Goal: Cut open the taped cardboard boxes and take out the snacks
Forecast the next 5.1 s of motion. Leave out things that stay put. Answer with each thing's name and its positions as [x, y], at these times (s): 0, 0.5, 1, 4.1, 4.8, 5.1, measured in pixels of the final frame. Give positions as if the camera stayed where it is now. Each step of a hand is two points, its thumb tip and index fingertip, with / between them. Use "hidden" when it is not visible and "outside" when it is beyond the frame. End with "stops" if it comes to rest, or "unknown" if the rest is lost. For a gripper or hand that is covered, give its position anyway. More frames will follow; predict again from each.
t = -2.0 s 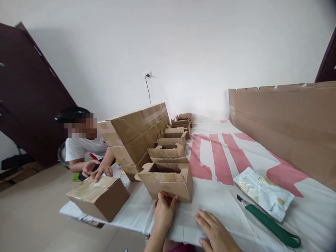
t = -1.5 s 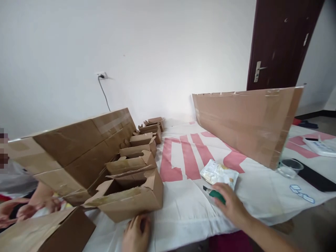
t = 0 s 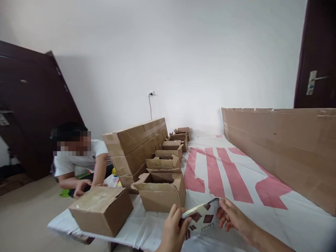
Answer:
white Meal snack packet: [201, 218] [162, 209] [163, 207] [160, 207] stops
green utility knife: [251, 230] [251, 230] [251, 230] hidden [205, 212] [222, 216]
taped cardboard box: [102, 210] [102, 210] [102, 210] [224, 226] [219, 224] [219, 223]
left hand: [189, 217]/[190, 216] [158, 211]/[148, 200] [164, 214]/[156, 200] [195, 247]/[194, 228] [196, 251]/[194, 232] [195, 249]/[194, 232]
right hand: [219, 200]/[216, 208] [204, 225]/[204, 225] [205, 231]/[205, 234] [264, 234]/[253, 221] [218, 213]/[204, 206] [233, 216]/[220, 211]

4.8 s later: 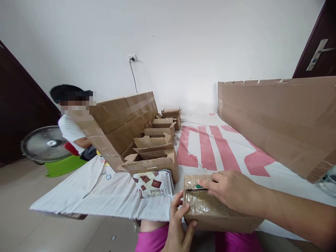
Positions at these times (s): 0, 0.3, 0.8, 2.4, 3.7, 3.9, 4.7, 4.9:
green utility knife: [200, 187] [216, 188] [244, 190] hidden [241, 197] stops
taped cardboard box: [219, 204] [219, 204] [221, 203] [224, 197] [208, 194] [208, 194] [205, 193] [205, 195]
left hand: [190, 219]/[189, 206] [189, 218]/[189, 205] [190, 215]/[191, 206] [194, 226]/[189, 205] [182, 189]/[187, 179] [182, 187]/[186, 176] [182, 193]/[185, 185] [183, 203]/[186, 199]
right hand: [213, 189]/[199, 183] [229, 189]/[215, 186] [259, 190]/[243, 188] unknown

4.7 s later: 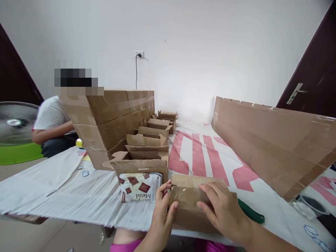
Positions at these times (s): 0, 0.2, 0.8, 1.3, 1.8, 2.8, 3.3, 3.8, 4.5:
taped cardboard box: [198, 203] [199, 204] [198, 215] [199, 213] [198, 214] [198, 214] [199, 211] [198, 210] [199, 207]
left hand: [174, 201]/[178, 192] [175, 212]/[178, 207] [172, 215]/[176, 218] [172, 205]/[178, 201] [169, 207]/[175, 200] [169, 208]/[176, 199] [173, 201]/[177, 196] [174, 202]/[177, 195] [176, 200]/[179, 194]
right hand: [202, 200]/[199, 189] [207, 230]/[203, 218] [217, 207]/[211, 199] [217, 202]/[211, 198] [211, 198]/[205, 187] [202, 197]/[202, 191] [201, 196]/[201, 188] [200, 196]/[202, 186] [200, 196]/[200, 184]

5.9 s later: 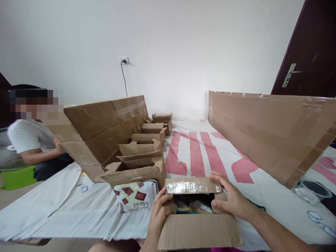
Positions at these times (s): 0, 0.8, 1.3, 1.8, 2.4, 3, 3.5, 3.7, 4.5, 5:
taped cardboard box: [195, 212] [192, 200] [193, 197] [195, 196] [187, 202] [189, 202] [187, 207] [186, 205] [189, 201] [194, 202]
blue snack packet: [193, 207] [193, 207] [193, 207] [193, 207] [193, 207] [193, 207] [193, 207] [193, 207] [193, 207] [188, 199]
left hand: [168, 209]/[173, 206] [171, 204]/[164, 207] [172, 200]/[174, 189] [173, 191]/[178, 182] [166, 186]/[176, 180] [167, 191]/[173, 189] [170, 190]/[174, 194] [172, 200]/[178, 203] [158, 195]/[160, 198] [174, 220]/[172, 198]
right hand: [212, 201]/[209, 177] [210, 193]/[207, 183] [207, 169]/[210, 170] [216, 168]/[220, 165] [203, 193]/[199, 190] [180, 186]/[173, 182] [173, 250]/[174, 247] [184, 210]/[186, 206] [214, 191]/[207, 177] [206, 202]/[206, 199]

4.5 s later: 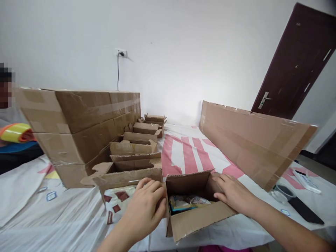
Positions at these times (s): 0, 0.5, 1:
taped cardboard box: [195, 203] [198, 205] [199, 197]
blue snack packet: [189, 203] [189, 203] [208, 175]
left hand: [166, 198]/[167, 201] [183, 223]/[176, 201] [180, 210]/[179, 197]
right hand: [216, 194]/[209, 180] [207, 205]/[207, 202] [225, 165]/[222, 169]

